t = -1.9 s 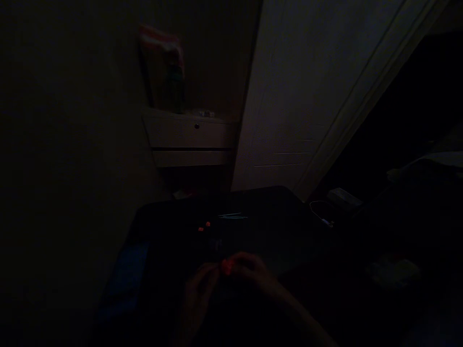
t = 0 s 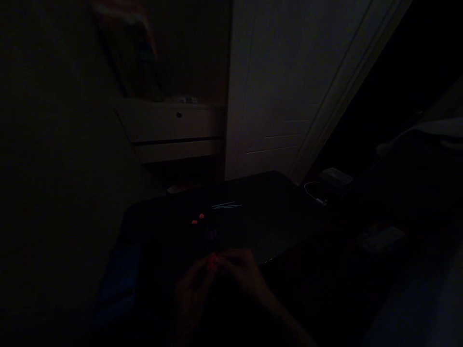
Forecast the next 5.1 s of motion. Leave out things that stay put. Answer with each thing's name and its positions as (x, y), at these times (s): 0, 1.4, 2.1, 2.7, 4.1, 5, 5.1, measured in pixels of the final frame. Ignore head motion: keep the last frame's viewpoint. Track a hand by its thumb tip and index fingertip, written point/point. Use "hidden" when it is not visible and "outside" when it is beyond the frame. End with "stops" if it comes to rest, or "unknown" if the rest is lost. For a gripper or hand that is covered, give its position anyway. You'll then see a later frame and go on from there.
left hand: (215, 264)/(215, 259) (198, 265)/(202, 259) (214, 263)/(211, 254) (213, 259)/(214, 261) (218, 265)/(215, 260) (208, 265)/(211, 263) (209, 264)/(212, 262)
right hand: (214, 257)/(212, 266) (201, 277)/(201, 267) (208, 271)/(209, 264) (211, 268)/(215, 261) (212, 267)/(215, 264) (208, 270)/(205, 263) (209, 269)/(207, 262)

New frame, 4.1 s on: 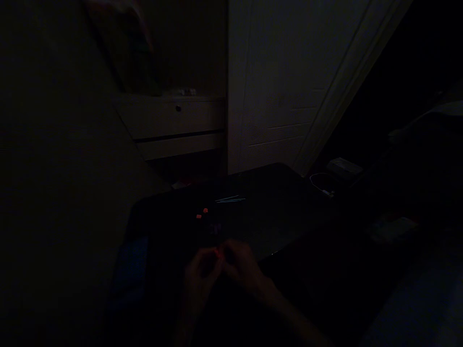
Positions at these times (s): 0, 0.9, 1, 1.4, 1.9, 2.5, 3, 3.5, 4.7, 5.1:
left hand: (222, 258)/(219, 253) (212, 258)/(216, 256) (213, 257)/(216, 255) (213, 252)/(217, 250) (217, 253)/(218, 251) (206, 253)/(207, 249) (212, 252)/(215, 250) (213, 252)/(216, 251) (220, 256)/(221, 253) (222, 258)/(221, 252)
right hand: (217, 260)/(219, 257) (212, 263)/(209, 256) (213, 262)/(211, 255) (217, 259)/(213, 253) (211, 260)/(212, 256) (211, 262)/(208, 256) (211, 260)/(215, 249) (210, 260)/(213, 251) (212, 264)/(216, 256) (214, 262)/(218, 258)

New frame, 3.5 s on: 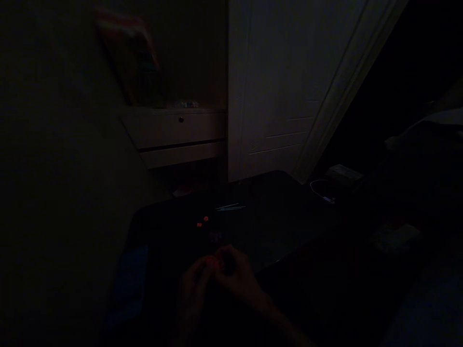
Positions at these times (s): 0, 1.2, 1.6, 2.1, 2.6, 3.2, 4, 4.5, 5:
left hand: (214, 261)/(217, 260) (221, 266)/(222, 262) (223, 267)/(222, 261) (214, 261)/(215, 259) (213, 264)/(216, 261) (221, 268)/(222, 262) (216, 263)/(217, 260) (217, 264)/(220, 271) (219, 267)/(220, 274)
right hand: (211, 269)/(214, 260) (213, 274)/(217, 265) (215, 272)/(219, 268) (217, 266)/(214, 256) (215, 274)/(212, 259) (219, 272)/(211, 263) (214, 273)/(207, 255) (210, 280)/(203, 258) (212, 276)/(203, 267)

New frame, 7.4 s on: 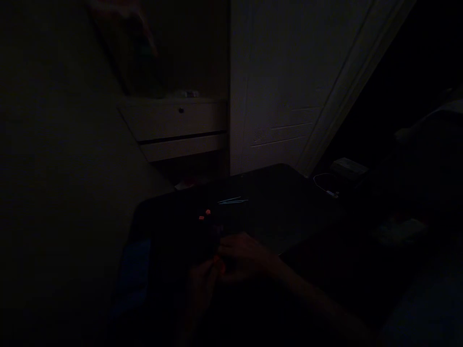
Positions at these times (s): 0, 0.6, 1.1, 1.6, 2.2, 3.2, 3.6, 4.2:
small red-orange lump: (218, 262) (211, 270) (213, 255) (215, 259) (209, 259) (213, 257) (213, 255) (303, 190)
left hand: (223, 258)/(222, 277) (210, 259)/(216, 286) (206, 251)/(216, 254) (217, 260)/(216, 252) (212, 257)/(216, 262) (213, 254)/(216, 268) (215, 254)/(216, 258) (219, 253)/(220, 256)
right hand: (215, 279)/(219, 263) (209, 283)/(216, 277) (214, 244)/(222, 263) (213, 251)/(210, 260) (211, 271)/(204, 257) (214, 262)/(209, 258) (213, 267)/(210, 256) (302, 189)/(298, 192)

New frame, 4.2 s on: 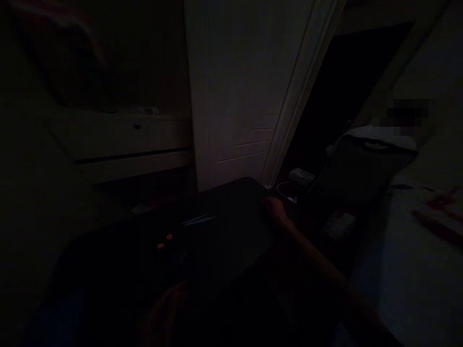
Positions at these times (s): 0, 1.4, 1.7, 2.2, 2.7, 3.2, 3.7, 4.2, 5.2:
small red-orange lump: (265, 201) (267, 195) (226, 233) (180, 285) (178, 294) (168, 293) (178, 286) (168, 289) (167, 293)
left hand: (179, 287)/(183, 289) (180, 289)/(184, 290) (181, 289)/(183, 283) (179, 290)/(183, 283) (175, 296)/(178, 292) (169, 293)/(176, 289) stops
right hand: (264, 201)/(262, 204) (263, 194)/(263, 194) (229, 230)/(223, 228) (180, 286)/(181, 282) (178, 302)/(179, 295) (175, 309)/(167, 298) (178, 294)/(175, 291) (175, 304)/(162, 292) (170, 307)/(162, 297)

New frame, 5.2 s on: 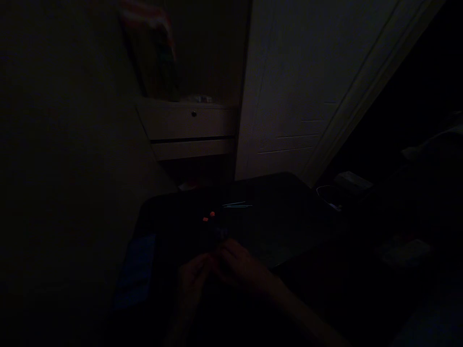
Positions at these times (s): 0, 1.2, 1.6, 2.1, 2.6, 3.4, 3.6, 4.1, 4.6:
small red-orange lump: (213, 256) (208, 250) (206, 255) (210, 251) (210, 245) (212, 255) (211, 256) (217, 249) (215, 252)
left hand: (216, 257)/(217, 256) (211, 253)/(208, 249) (207, 255)/(207, 252) (207, 253)/(209, 247) (207, 251)/(207, 246) (211, 254)/(210, 251) (211, 255)/(211, 251) (215, 255)/(214, 248) (220, 259)/(215, 250)
right hand: (215, 268)/(209, 258) (210, 261)/(207, 250) (208, 264)/(204, 251) (208, 262)/(206, 252) (209, 257)/(205, 250) (208, 266)/(210, 255) (210, 263)/(207, 254) (217, 254)/(213, 251) (212, 255)/(210, 254)

